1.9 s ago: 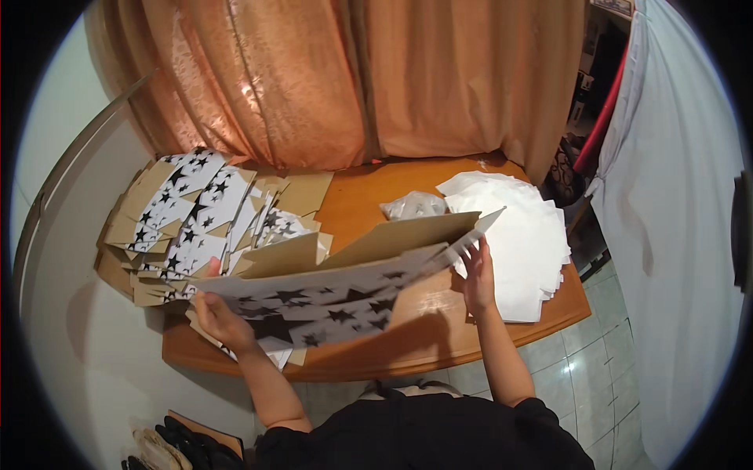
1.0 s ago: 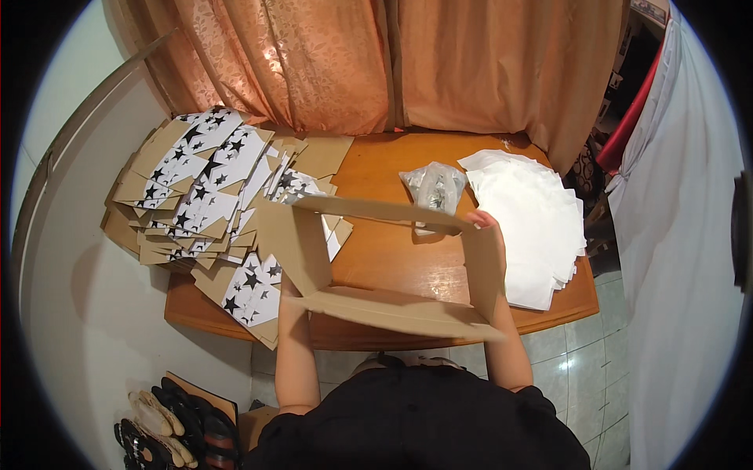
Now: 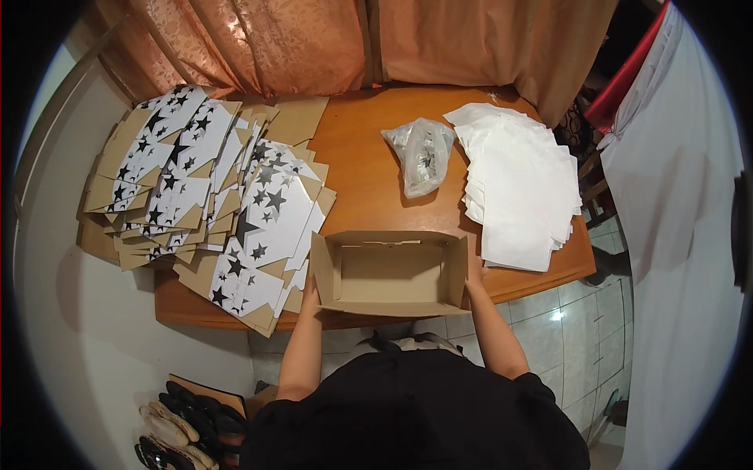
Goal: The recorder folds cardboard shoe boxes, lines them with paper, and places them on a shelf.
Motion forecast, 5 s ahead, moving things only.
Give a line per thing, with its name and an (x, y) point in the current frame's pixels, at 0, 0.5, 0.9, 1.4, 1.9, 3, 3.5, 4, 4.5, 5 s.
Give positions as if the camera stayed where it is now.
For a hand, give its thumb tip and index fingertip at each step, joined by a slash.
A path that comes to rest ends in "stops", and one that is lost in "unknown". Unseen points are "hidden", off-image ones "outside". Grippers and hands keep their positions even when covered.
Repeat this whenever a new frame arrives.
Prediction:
star-patterned cardboard shoe box: (391, 273) (389, 273) (393, 272) (393, 269) (385, 268) (388, 272) (388, 266) (388, 271) (375, 260) (370, 274)
left hand: (324, 259)/(332, 257) (290, 255)/(295, 250) (336, 319)/(328, 292) (337, 273)/(322, 258) (330, 274)/(299, 261) (331, 268)/(319, 246) (358, 268)/(326, 231) (322, 247)/(313, 243) (284, 258)/(293, 243) (310, 313)/(305, 278)
right hand: (455, 247)/(456, 247) (463, 238)/(460, 233) (461, 262)/(467, 226) (483, 256)/(477, 224) (429, 260)/(439, 233) (438, 253)/(445, 231) (425, 259)/(442, 230) (456, 238)/(456, 249) (474, 234)/(459, 236) (450, 280)/(444, 261)

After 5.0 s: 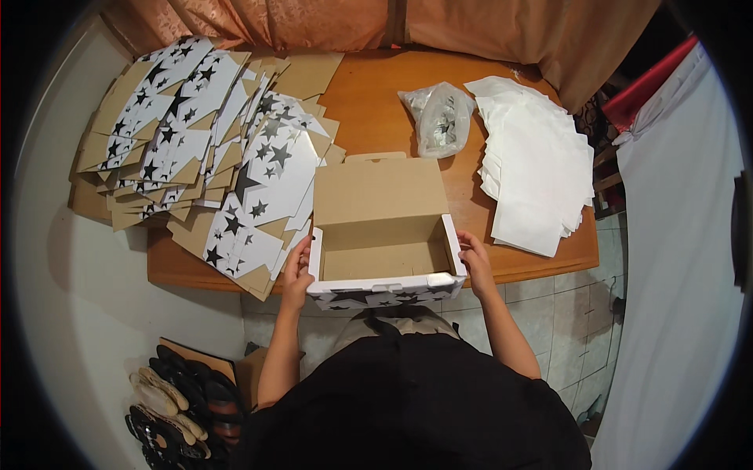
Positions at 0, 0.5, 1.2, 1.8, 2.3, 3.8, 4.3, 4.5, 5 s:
star-patterned cardboard shoe box: (384, 241) (378, 224) (382, 210) (380, 202) (379, 201) (493, 232) stops
white lining paper sheet: hidden hidden hidden hidden (529, 176) (553, 190) (540, 185) (490, 162) (388, 197)
left hand: (312, 276)/(308, 239) (320, 272)/(320, 245) (345, 284)/(350, 278) (381, 270)/(381, 242) (379, 271)/(384, 241) (538, 199)/(549, 195) (528, 174)/(525, 166) (456, 168)/(445, 159) (315, 149)/(311, 143)
right hand: (461, 254)/(455, 233) (453, 258)/(457, 233) (439, 277)/(432, 266) (396, 269)/(393, 233) (393, 262)/(386, 232) (563, 242)/(590, 235) (571, 204)/(576, 189) (555, 189)/(545, 180) (459, 182)/(448, 182)

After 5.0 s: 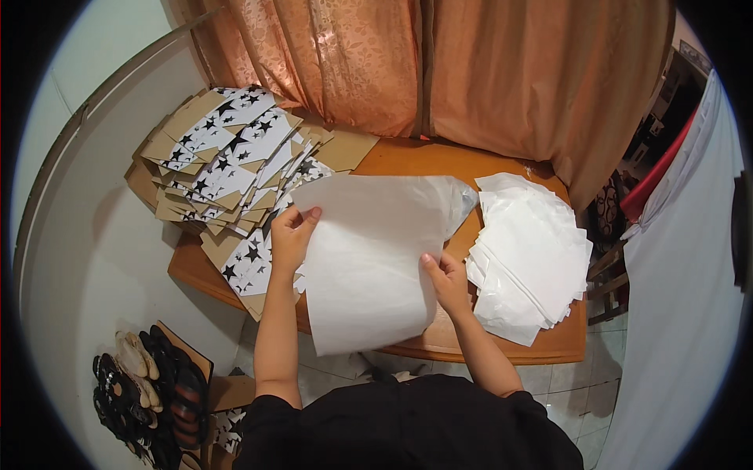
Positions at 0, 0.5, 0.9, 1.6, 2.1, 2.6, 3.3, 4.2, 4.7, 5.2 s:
star-patterned cardboard shoe box: (417, 288) (417, 288) (417, 288) (365, 248) (369, 251) (380, 256) (377, 264) stops
white lining paper sheet: (371, 261) (378, 276) (382, 276) (381, 304) (375, 287) (378, 289) (383, 291) (381, 295) stops
left hand: (317, 209)/(317, 205) (347, 229)/(342, 225) (353, 236)/(345, 218) (382, 309)/(399, 305) (379, 305)/(383, 307) (368, 321)/(371, 311) (379, 305)/(382, 290) (380, 289)/(381, 286) (369, 274)/(377, 262) (370, 302)/(374, 293)
right hand: (426, 258)/(420, 257) (415, 273)/(424, 273) (418, 277)/(427, 278) (434, 276)/(443, 271) (436, 271)/(440, 267) (446, 234)/(452, 223) (447, 234)/(451, 224) (404, 275)/(402, 273) (396, 304)/(398, 305) (396, 281)/(394, 279)

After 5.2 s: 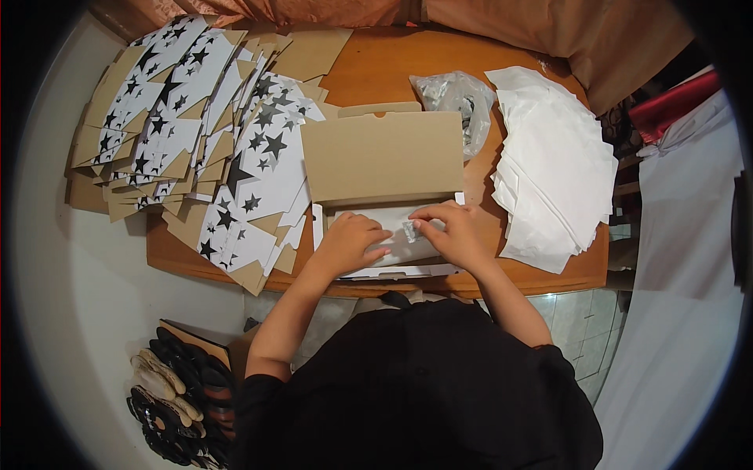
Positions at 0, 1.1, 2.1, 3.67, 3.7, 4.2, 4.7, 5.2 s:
small silica gel packet: (411, 230) (385, 237) hidden hidden hidden hidden hidden hidden
left hand: (384, 249)/(387, 236) (360, 273)/(348, 237) (380, 267)/(376, 261) (361, 242)/(351, 223) (362, 242)/(352, 223) unknown
right hand: (416, 224)/(413, 220) (453, 137)/(477, 118) (422, 242)/(467, 211) (421, 243)/(417, 231) (416, 245)/(411, 235) (408, 248)/(395, 241) (402, 233)/(407, 215) (415, 217)/(417, 197)

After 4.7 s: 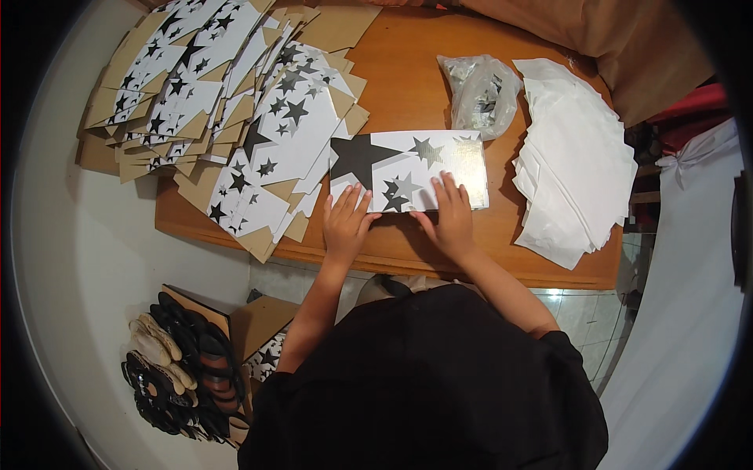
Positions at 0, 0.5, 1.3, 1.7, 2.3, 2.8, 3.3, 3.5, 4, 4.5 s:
star-patterned cardboard shoe box: (407, 172) (406, 172) (429, 182) (404, 188) hidden hidden hidden hidden hidden hidden
left hand: (378, 215)/(370, 193) (377, 214)/(369, 193) (406, 237)/(391, 206) (386, 236)/(365, 207) (160, 266)/(135, 209) unknown
right hand: (420, 207)/(427, 190) (435, 192)/(439, 173) (465, 224)/(472, 209) (430, 264)/(470, 214) (207, 263)/(178, 210) unknown

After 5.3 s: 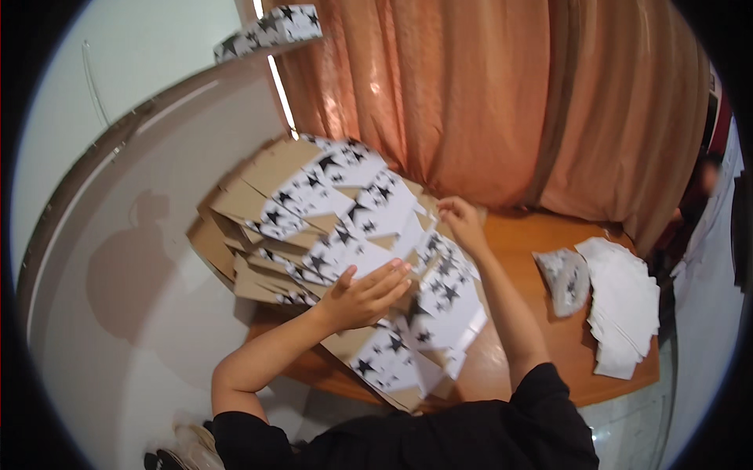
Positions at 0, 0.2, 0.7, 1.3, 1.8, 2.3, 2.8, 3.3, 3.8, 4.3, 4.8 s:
star-patterned cardboard shoe box: (414, 320) (414, 320) (405, 328) (397, 330) (396, 365) (356, 390) (466, 350) (506, 351) (501, 368) (488, 370) (488, 365)
left hand: (389, 300)/(404, 282) (418, 342)/(413, 317) (391, 378)/(354, 368) (356, 375)/(353, 368) (334, 406)/(332, 395) (282, 447)/(273, 431) (392, 366)/(391, 350) (430, 360)/(435, 355) (432, 340)/(439, 337) (430, 333)/(442, 337) (441, 318)/(451, 322)
right hand: (442, 215)/(438, 211) (466, 312)/(464, 308) (478, 366)/(476, 362) (488, 360)/(484, 356) (508, 333)/(505, 327) (462, 364)/(453, 352) (533, 358)/(526, 342) (559, 376)/(565, 355) (584, 384)/(567, 367) (555, 358)/(543, 349) (554, 343)/(541, 344)

